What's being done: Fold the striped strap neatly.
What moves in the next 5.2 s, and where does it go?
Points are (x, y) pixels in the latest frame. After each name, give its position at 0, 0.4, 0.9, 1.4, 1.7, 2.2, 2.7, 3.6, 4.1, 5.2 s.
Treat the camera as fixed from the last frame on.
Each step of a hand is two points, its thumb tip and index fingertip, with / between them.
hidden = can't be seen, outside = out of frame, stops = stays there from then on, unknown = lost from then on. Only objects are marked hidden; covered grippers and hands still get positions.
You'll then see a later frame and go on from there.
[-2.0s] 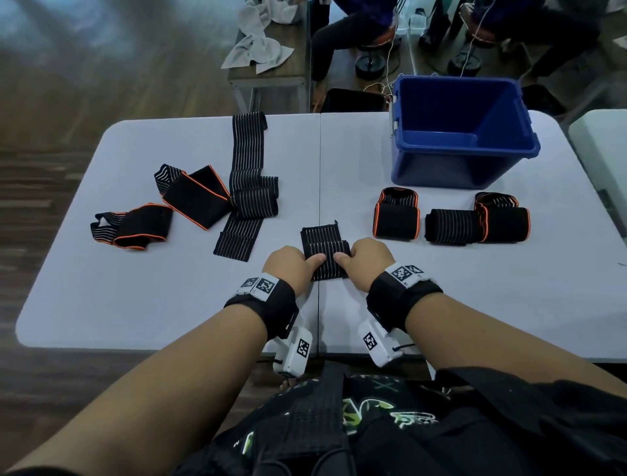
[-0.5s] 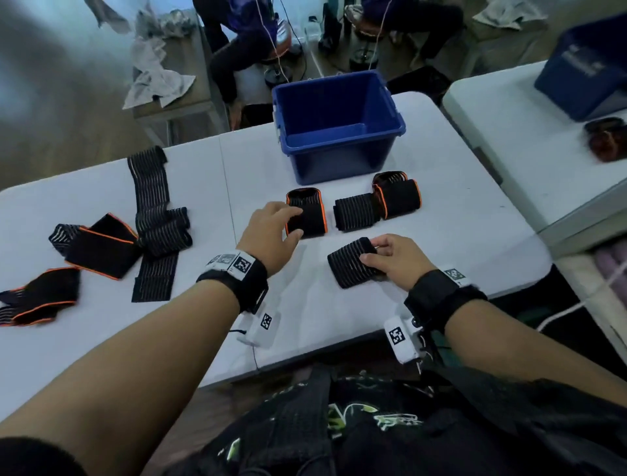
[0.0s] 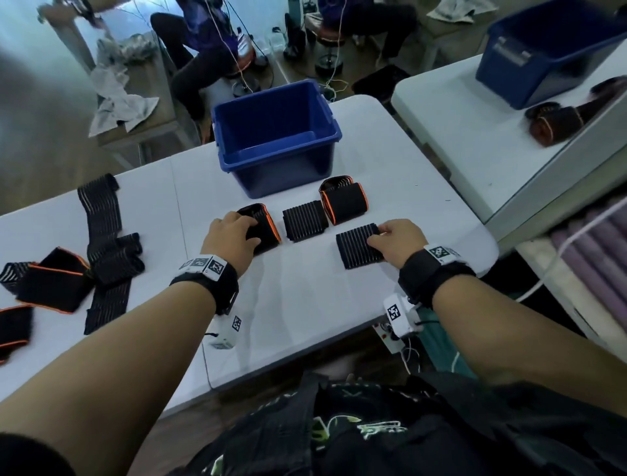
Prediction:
black strap with white stripes: (108, 250) (108, 250) (108, 250) (108, 250) (102, 264) (112, 270) (128, 270) outside outside (63, 159)
left hand: (255, 238)/(253, 222) (254, 240)/(249, 222) (151, 289)/(146, 279) (107, 351)/(103, 336) (97, 346)/(95, 348) (94, 321)/(97, 314) (122, 324)/(121, 314) outside outside outside
right hand: (370, 238)/(372, 241) (371, 226)/(382, 226) (220, 251)/(235, 249) (117, 313)/(129, 305) (116, 334)/(108, 315) (132, 314)/(131, 316) (149, 311)/(155, 310) outside outside outside

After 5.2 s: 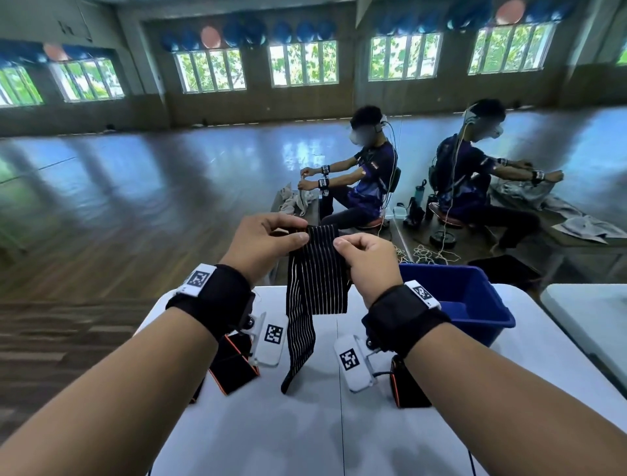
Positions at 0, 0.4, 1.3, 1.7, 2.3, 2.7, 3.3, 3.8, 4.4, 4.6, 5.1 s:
black strap with white stripes: (315, 280) (311, 275) (306, 284) (316, 292) (319, 298) (314, 307) (322, 394) (317, 389) (318, 395) (319, 401) (322, 411)
left hand: (307, 238)/(306, 227) (300, 226)/(301, 218) (291, 223)/(294, 218) (298, 220)/(302, 216) (306, 249)/(311, 229) (298, 255)/(300, 232) (312, 325)/(315, 312) (312, 321)/(304, 310) (307, 456)/(306, 455) outside/(309, 468) outside
right hand: (335, 240)/(331, 245) (331, 236)/(328, 244) (348, 260)/(356, 257) (325, 242)/(333, 236) (326, 253)/(331, 243) (315, 405)/(311, 370) (339, 460)/(352, 432) (330, 450)/(345, 444) (356, 470)/(347, 456) outside/(345, 463) outside

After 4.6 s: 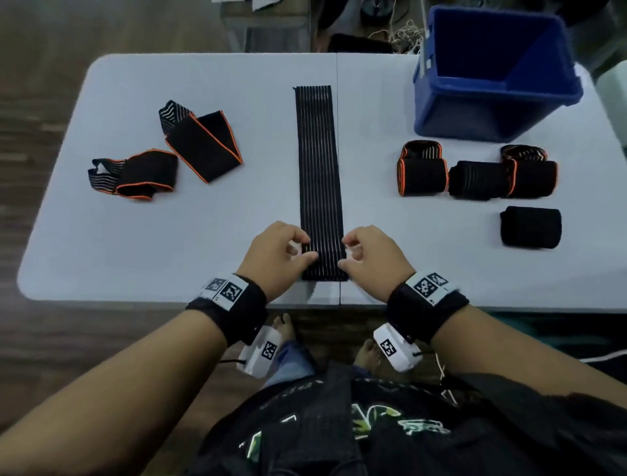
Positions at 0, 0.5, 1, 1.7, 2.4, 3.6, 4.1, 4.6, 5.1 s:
left hand: (315, 254)/(307, 245) (311, 278)/(314, 264) (306, 245)/(300, 243) (320, 277)/(313, 239) (309, 225)/(294, 252) (308, 223)/(302, 245) (314, 225)/(309, 218) (307, 215)/(303, 232) (306, 218)/(294, 214)
right hand: (341, 259)/(343, 241) (341, 286)/(338, 259) (341, 244)/(357, 263) (341, 272)/(346, 243) (343, 228)/(352, 253) (343, 222)/(350, 244) (339, 224)/(346, 214) (342, 214)/(348, 229) (341, 216)/(352, 214)

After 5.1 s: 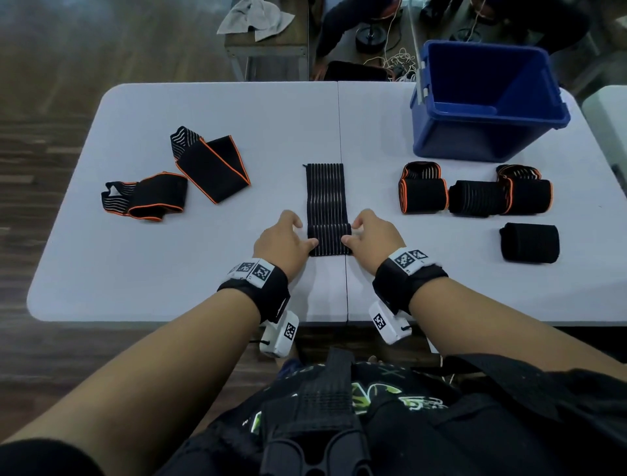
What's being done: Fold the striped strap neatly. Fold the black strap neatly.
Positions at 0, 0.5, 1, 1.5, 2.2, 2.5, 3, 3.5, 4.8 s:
black strap with white stripes: (327, 210) (327, 206) (329, 218) (330, 216) (327, 221) (326, 223) (387, 233) (482, 243) hidden
left hand: (313, 236)/(300, 233) (318, 248)/(308, 225) (314, 231)/(307, 245) (315, 246)/(314, 219) (307, 211)/(304, 236) (305, 212)/(298, 231) (370, 222)/(365, 228) (470, 242)/(458, 238) (89, 202)/(88, 194)
right hand: (346, 234)/(356, 233) (342, 241)/(341, 228) (339, 219)/(357, 245) (346, 247)/(346, 218) (348, 211)/(352, 234) (346, 209)/(356, 234) (409, 228)/(409, 230) (503, 256)/(514, 242) (230, 199)/(232, 194)

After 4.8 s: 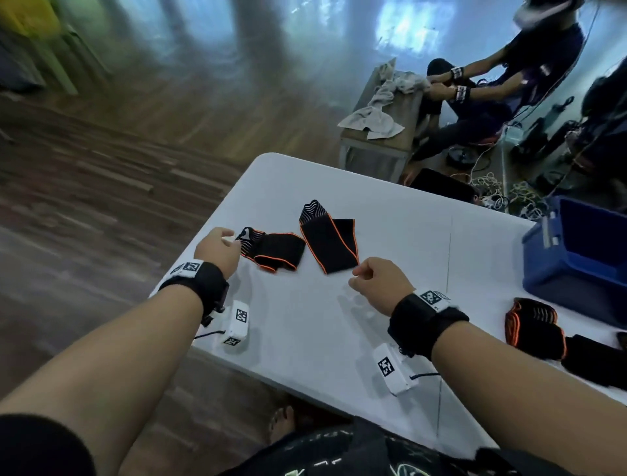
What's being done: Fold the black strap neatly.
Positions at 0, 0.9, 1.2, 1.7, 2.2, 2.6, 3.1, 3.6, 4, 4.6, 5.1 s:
black strap with orange edges: (273, 250) (260, 247) (258, 246) (291, 241) (388, 201) (471, 230) (481, 209) (500, 251) (491, 229) (489, 231) (466, 249)
black strap with orange edges: (329, 240) (313, 236) (311, 235) (351, 234) (453, 210) (517, 246) (502, 230) (511, 254) (500, 231) (501, 234) (475, 252)
left hand: (234, 241)/(233, 234) (219, 228)/(218, 216) (224, 221)/(222, 213) (313, 190)/(312, 176) (427, 140)/(441, 123) (479, 148)/(506, 126) (542, 147)/(561, 117) (554, 162)/(571, 134) (567, 147)/(580, 126) (526, 159)/(555, 136) (509, 178)/(483, 163)
right hand: (352, 279)/(355, 275) (297, 213)/(302, 210) (293, 207)/(304, 216) (377, 186)/(389, 171) (500, 162)/(515, 132) (567, 161)/(589, 137) (578, 162)/(615, 145) (597, 171)/(605, 168) (605, 163)/(608, 155) (585, 179)/(574, 160) (559, 177)/(563, 168)

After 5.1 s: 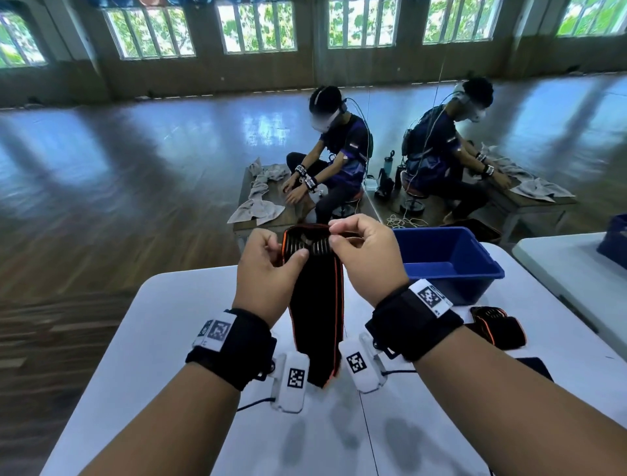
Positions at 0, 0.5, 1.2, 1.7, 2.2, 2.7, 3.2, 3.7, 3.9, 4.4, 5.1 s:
black strap with orange edges: (315, 304) (301, 301) (279, 310) (282, 339) (292, 368) (287, 358) stops
black strap with orange edges: (319, 304) (304, 301) (281, 310) (282, 339) (292, 368) (287, 358) stops
left hand: (304, 250)/(279, 249) (276, 245)/(286, 237) (275, 301)/(277, 269) (272, 307)/(271, 276) (286, 335)/(286, 308) (263, 382)/(263, 385) (249, 424)/(265, 402) (283, 440)/(278, 420) (280, 431)/(280, 421) (281, 417)/(281, 420) (277, 442)/(280, 418)
right hand: (334, 238)/(331, 233) (315, 254)/(318, 229) (289, 263)/(288, 244) (291, 392)/(283, 356) (303, 423)/(307, 403) (311, 392)/(308, 401) (322, 403)/(310, 394) (292, 437)/(298, 405) (296, 422)/(300, 406) (297, 413)/(298, 404) (307, 425)/(299, 418)

